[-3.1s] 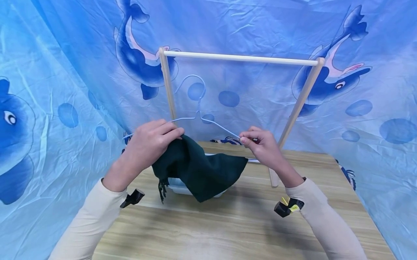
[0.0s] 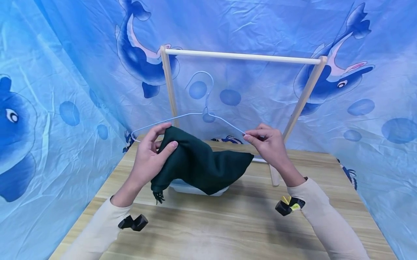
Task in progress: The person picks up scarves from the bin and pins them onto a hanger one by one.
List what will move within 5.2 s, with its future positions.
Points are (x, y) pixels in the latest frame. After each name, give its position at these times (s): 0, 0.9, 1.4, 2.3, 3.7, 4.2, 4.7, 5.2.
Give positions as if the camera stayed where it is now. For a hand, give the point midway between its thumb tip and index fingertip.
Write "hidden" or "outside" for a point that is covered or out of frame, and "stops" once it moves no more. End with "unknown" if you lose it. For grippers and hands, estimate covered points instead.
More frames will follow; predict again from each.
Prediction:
dark green scarf: (200, 163) (202, 160) (204, 161) (205, 163) (201, 164) (198, 167) (202, 172) (203, 167)
light blue wire hanger: (206, 113) (208, 101) (204, 101) (203, 101) (195, 108) (190, 111) (192, 111) (194, 109)
left hand: (168, 134) (162, 138) (195, 153) (204, 149) (225, 153) (227, 152) (225, 156) (204, 153)
right hand: (241, 136) (246, 127) (243, 126) (242, 129) (235, 130) (232, 133) (234, 132) (237, 131)

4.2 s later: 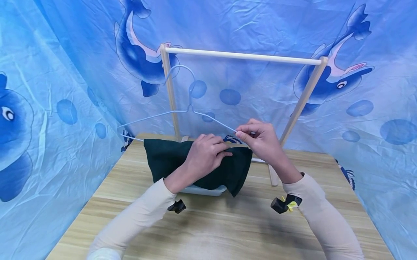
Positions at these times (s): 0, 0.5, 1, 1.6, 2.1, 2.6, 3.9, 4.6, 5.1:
dark green scarf: (198, 167) (202, 172) (203, 167) (211, 163) (209, 165) (211, 168) stops
light blue wire hanger: (190, 110) (192, 111) (195, 108) (203, 103) (205, 105) (208, 107) (209, 111) stops
left hand: (228, 152) (225, 156) (204, 153) (195, 147) (192, 149) (187, 150) (162, 123) (161, 127) (158, 126)
right hand: (233, 133) (235, 132) (238, 131) (247, 126) (248, 127) (250, 128) stops

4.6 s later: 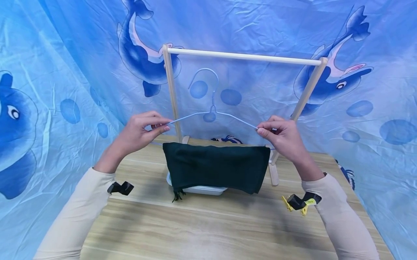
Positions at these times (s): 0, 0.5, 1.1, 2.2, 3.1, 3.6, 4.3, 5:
dark green scarf: (216, 167) (215, 167) (215, 166) (212, 160) (211, 160) (212, 161) stops
light blue wire hanger: (213, 112) (212, 110) (212, 109) (208, 104) (208, 105) (209, 106) (210, 108) (210, 109)
yellow clothespin: (304, 210) (304, 210) (304, 210) (304, 210) (304, 210) (304, 210) (305, 205) (306, 196)
left hand: (164, 127) (161, 126) (160, 124) stops
right hand: (255, 130) (253, 127) (254, 128) (298, 151) (304, 195) (303, 201) (300, 201) (303, 195)

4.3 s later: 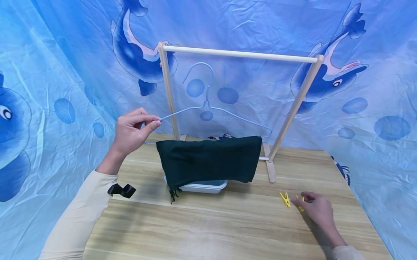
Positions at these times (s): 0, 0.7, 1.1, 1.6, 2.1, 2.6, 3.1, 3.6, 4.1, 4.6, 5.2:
yellow clothespin: (301, 203) (303, 194) (299, 183) (286, 166) (264, 155) (226, 145) (193, 134) (174, 135) (168, 136) (168, 141) (167, 141)
right hand: (297, 199) (299, 193) (296, 183) (284, 167) (266, 150) (225, 142) (193, 132) (172, 129) (165, 130) (164, 135) (160, 137)

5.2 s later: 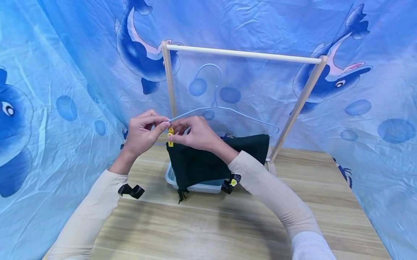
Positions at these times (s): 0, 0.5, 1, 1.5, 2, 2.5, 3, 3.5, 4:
dark green scarf: (214, 162) (213, 161) (214, 159) stops
right hand: (163, 134) (169, 129) (202, 125) (246, 135) (271, 155) (278, 176) (283, 189) (283, 196) (280, 196)

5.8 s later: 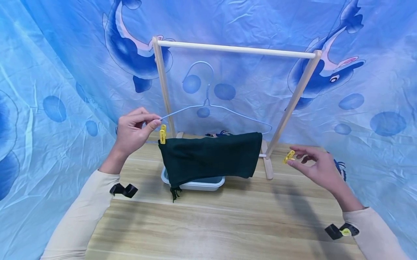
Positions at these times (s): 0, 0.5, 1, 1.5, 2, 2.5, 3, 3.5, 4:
yellow clothespin: (289, 157) (283, 137) (272, 131) (263, 133) (261, 137) (258, 135) (259, 133) (259, 136) (259, 139)
right hand: (288, 156) (286, 140) (276, 130) (265, 130) (262, 134) (258, 135) (257, 134) (256, 118) (233, 118)

